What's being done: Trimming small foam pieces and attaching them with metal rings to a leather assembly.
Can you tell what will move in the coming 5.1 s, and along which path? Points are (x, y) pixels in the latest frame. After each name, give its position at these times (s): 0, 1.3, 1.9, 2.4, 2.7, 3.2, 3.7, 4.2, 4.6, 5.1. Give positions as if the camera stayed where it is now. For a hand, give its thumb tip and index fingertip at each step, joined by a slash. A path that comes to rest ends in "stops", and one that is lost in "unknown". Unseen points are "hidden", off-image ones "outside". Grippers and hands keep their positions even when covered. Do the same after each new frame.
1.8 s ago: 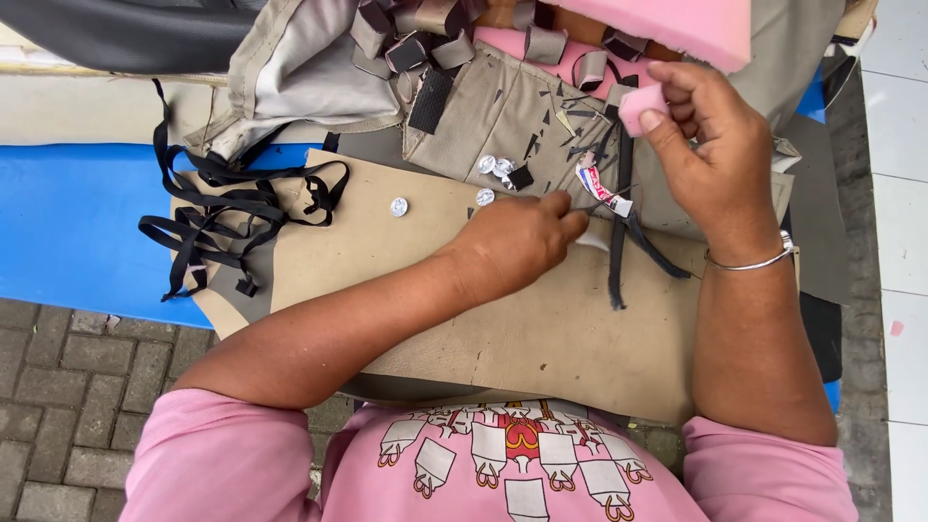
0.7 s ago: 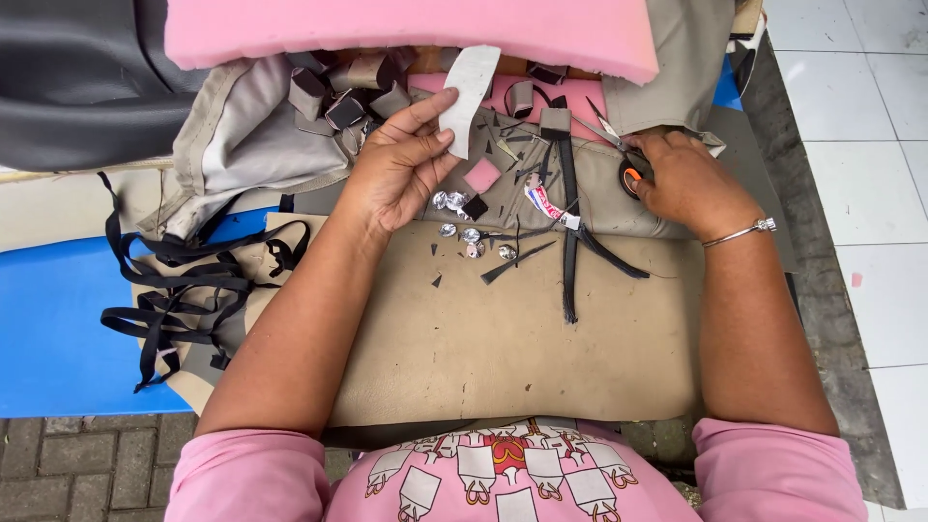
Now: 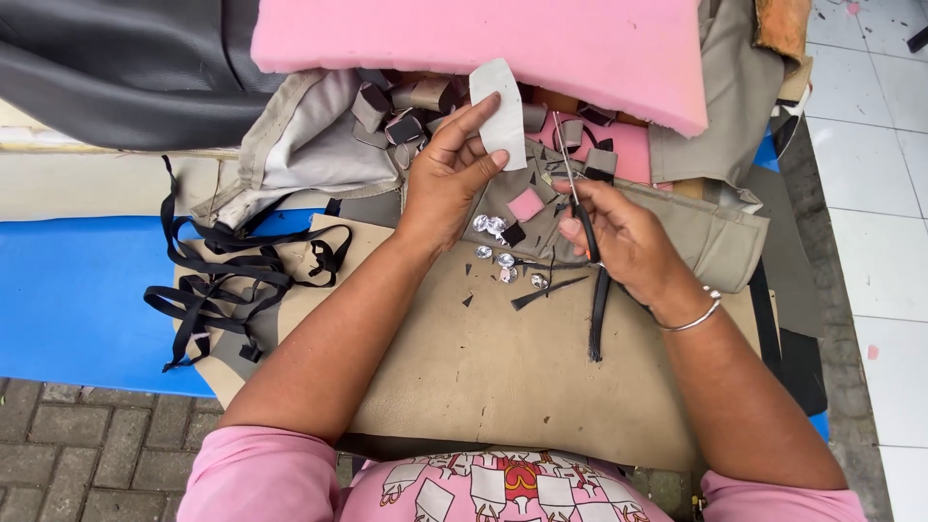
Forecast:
white-grey leather strip: (499, 113) (507, 128) (516, 138) (516, 138) (520, 142) (531, 153) (534, 157) (531, 155) (536, 160) (544, 169)
black and orange scissors: (577, 206) (538, 224) (541, 222) (541, 223) (545, 220) (550, 218) (555, 217) (553, 219) (555, 220) (565, 217)
left hand: (506, 158)/(493, 103) (522, 170)/(501, 115) (525, 175)/(517, 124) (527, 177)/(513, 121) (531, 183)/(519, 125) (540, 195)/(533, 134) (542, 194)/(533, 137) (541, 193)/(529, 134) (544, 198)/(535, 142) (547, 207)/(542, 152)
right hand: (566, 223)/(556, 185) (530, 244)/(529, 223) (534, 239)/(529, 220) (530, 243)/(529, 222) (536, 240)/(533, 221) (539, 238)/(537, 220) (543, 231)/(542, 215) (543, 236)/(536, 217) (542, 235)/(539, 219) (549, 231)/(546, 217)

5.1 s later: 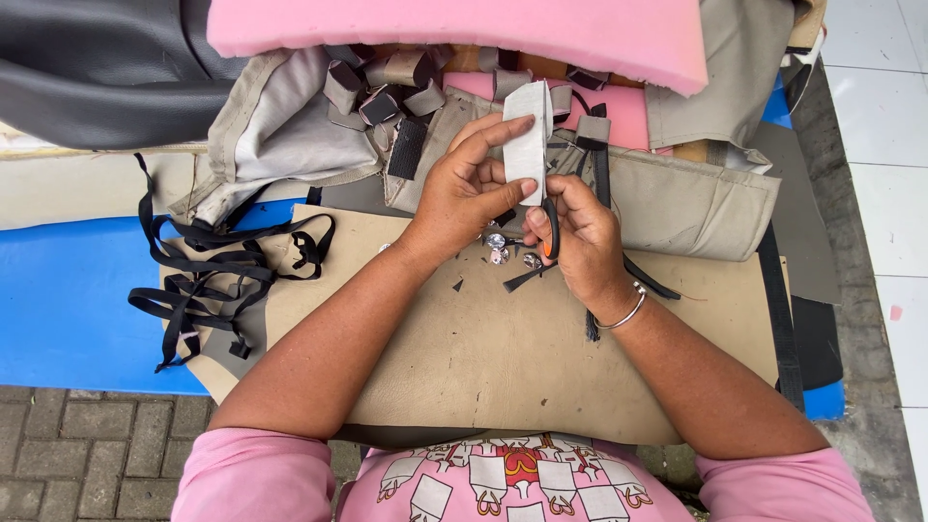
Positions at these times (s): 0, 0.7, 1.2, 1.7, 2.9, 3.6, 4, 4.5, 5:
white-grey leather strip: (525, 142) (536, 155) (539, 165) (539, 174) (492, 158) (495, 163) (494, 162) (519, 221) (544, 166)
black and orange scissors: (547, 193) (556, 183) (561, 178) (594, 151) (543, 197) (539, 197) (552, 181) (547, 180) (617, 148)
left hand: (531, 183)/(522, 123) (537, 198)/(535, 138) (542, 207)/(542, 146) (533, 212)/(551, 158) (506, 165)/(487, 101) (511, 177)/(492, 98) (510, 175)/(489, 95) (530, 251)/(537, 157) (551, 211)/(557, 175)
right hand: (534, 208)/(532, 193) (543, 198)/(539, 184) (548, 194)/(547, 180) (570, 173)/(583, 143) (538, 220)/(531, 200) (536, 218)/(527, 205) (538, 208)/(537, 183) (529, 215)/(541, 169) (587, 163)/(606, 141)

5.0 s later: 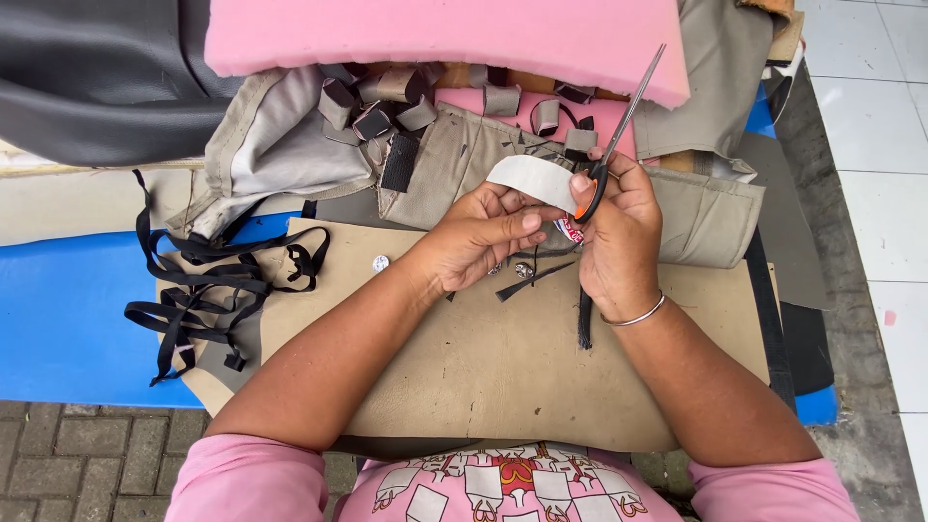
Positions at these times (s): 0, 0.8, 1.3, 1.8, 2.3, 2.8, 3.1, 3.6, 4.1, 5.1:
white-grey leather strip: (534, 177) (482, 125) (481, 125) (482, 126) (488, 128) (487, 128) (498, 138) (505, 145) (509, 146) (521, 159)
black and orange scissors: (605, 160) (521, 207) (516, 206) (517, 208) (518, 210) (519, 210) (524, 206) (528, 202) (532, 201) (541, 196)
left hand: (541, 221)/(547, 186) (493, 161)/(475, 120) (496, 162)/(477, 121) (498, 162)/(479, 118) (502, 167)/(483, 121) (502, 166)/(483, 121) (514, 177)/(498, 129) (518, 182)/(505, 137) (520, 183)/(507, 140) (529, 202)/(521, 146)
right hand: (575, 174)/(594, 153) (515, 224)/(510, 207) (510, 224)/(505, 207) (511, 224)/(506, 210) (512, 224)/(506, 214) (511, 229)/(507, 216) (518, 221)/(513, 211) (522, 220)/(516, 210) (523, 219)/(520, 210) (530, 211)/(529, 199)

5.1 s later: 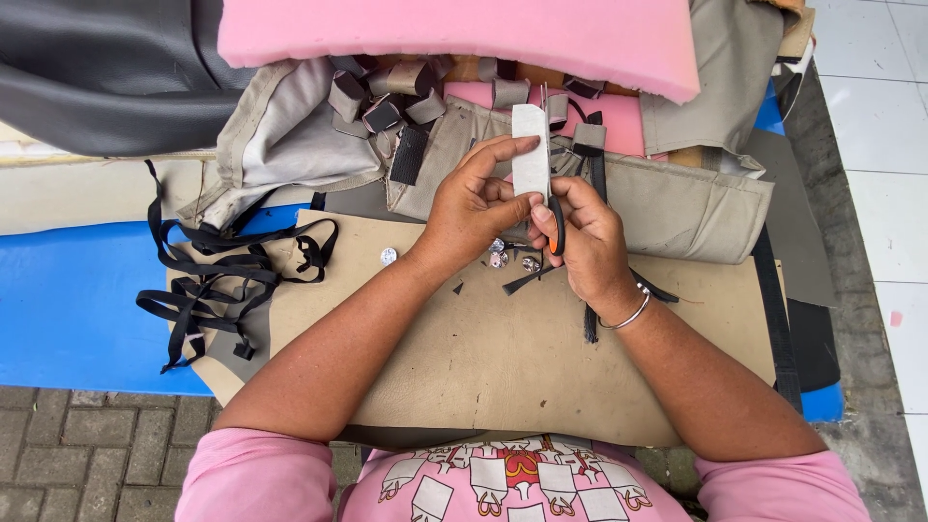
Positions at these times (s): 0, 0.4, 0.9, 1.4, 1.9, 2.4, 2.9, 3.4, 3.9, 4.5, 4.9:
white-grey leather strip: (529, 154) (535, 159) (533, 164) (499, 184) (499, 177) (501, 184) (500, 189) (480, 163) (480, 139) (499, 136) (531, 149)
black and orange scissors: (550, 190) (556, 186) (569, 176) (553, 196) (546, 204) (544, 208) (546, 204) (652, 185) (660, 189) stops
small glue tube: hidden hidden hidden hidden hidden hidden hidden (568, 218) (568, 218) (570, 205) (518, 171)
left hand: (537, 197)/(529, 141) (544, 207)/(537, 150) (536, 207)/(535, 150) (521, 167)/(519, 143) (515, 176)/(492, 117) (518, 183)/(499, 120) (518, 189)/(498, 121) (486, 144)/(488, 126) (485, 150)/(483, 121) (506, 173)/(508, 124) (520, 170)/(519, 172)
right hand: (538, 206)/(537, 194) (544, 202)/(541, 191) (553, 189)/(554, 176) (547, 214)/(545, 196) (549, 222)/(537, 212) (545, 226)/(535, 217) (542, 230)/(538, 209) (681, 199)/(669, 188) (551, 184)/(546, 169) (575, 224)/(587, 211) (523, 198)/(531, 179)

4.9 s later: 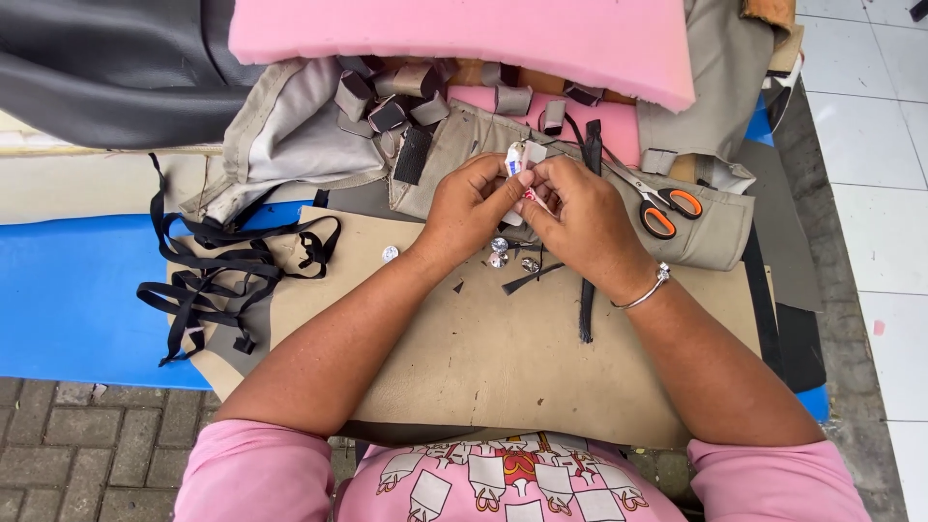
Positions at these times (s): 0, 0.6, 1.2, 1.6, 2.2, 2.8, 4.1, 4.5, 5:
small pink foam piece: (516, 190) (516, 190) (516, 190) (516, 190) (516, 190) (516, 190) (516, 190) (518, 187) (537, 143)
white-grey leather strip: (532, 154) (515, 145) (525, 164) (510, 147) (499, 142) (497, 136) (495, 136) (488, 131) (500, 140)
small glue tube: (521, 174) (509, 169) (512, 185) (498, 160) (487, 154) (476, 140) (472, 138) (469, 136) (480, 146)
left hand: (521, 174)/(520, 176) (512, 165)/(509, 167) (515, 179)/(523, 177) (498, 154)/(511, 146) (483, 145)/(498, 137) (470, 133)/(485, 131) (463, 133)/(475, 135) (459, 129)/(471, 126) (475, 138)/(491, 133)
right hand: (524, 201)/(532, 183) (556, 138)/(557, 136) (560, 129)/(563, 135) (565, 136)/(576, 137) (562, 147)/(592, 148) (551, 155)/(552, 142) (551, 161)/(544, 144) (523, 194)/(522, 173) (540, 150)/(549, 127)

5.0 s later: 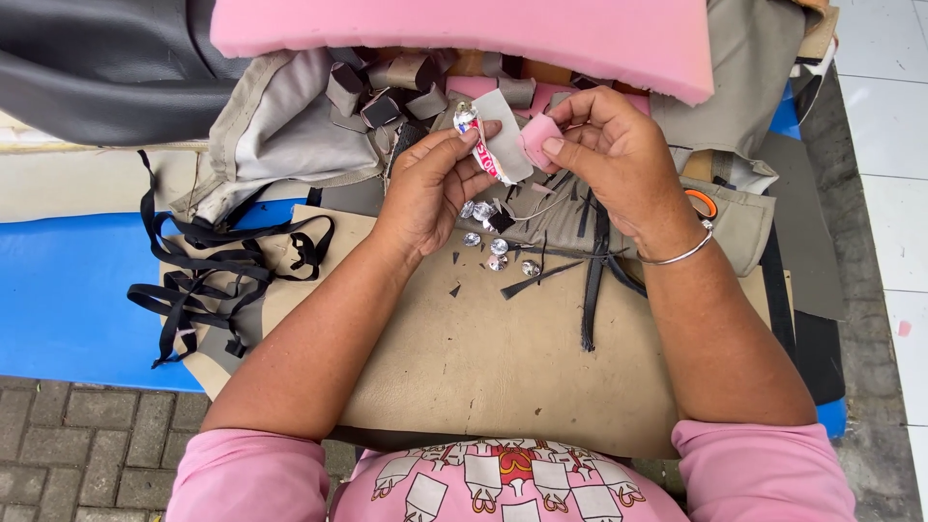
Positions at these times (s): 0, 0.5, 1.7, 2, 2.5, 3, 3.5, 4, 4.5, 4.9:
small pink foam piece: (541, 141) (532, 134) (543, 171) (520, 134) (500, 121) (499, 132) (502, 146) (491, 163) (506, 158) (503, 156)
white-grey leather strip: (502, 136) (522, 144) (542, 147) (511, 113) (497, 107) (511, 114) (502, 127) (508, 158) (514, 187) (514, 187)
small glue tube: (478, 144) (499, 169) (519, 195) (508, 161) (535, 139) (580, 118) (565, 138) (555, 140) (548, 146) (545, 154)
left hand: (475, 134)/(492, 129) (491, 158)/(507, 145) (515, 189)/(536, 179) (504, 156)/(516, 148) (500, 146)/(512, 131) (500, 155)/(476, 152) (512, 171)/(491, 118) (500, 176)/(494, 160) (514, 171)/(495, 126) (515, 170)/(500, 141)
right hand: (544, 148)/(555, 122) (539, 135)/(560, 132) (618, 118)/(641, 15) (526, 152)/(539, 155) (534, 157)/(536, 110) (593, 144)/(562, 115) (564, 144)/(562, 113) (553, 142)/(549, 117) (545, 149)/(541, 127) (538, 147)/(534, 133)

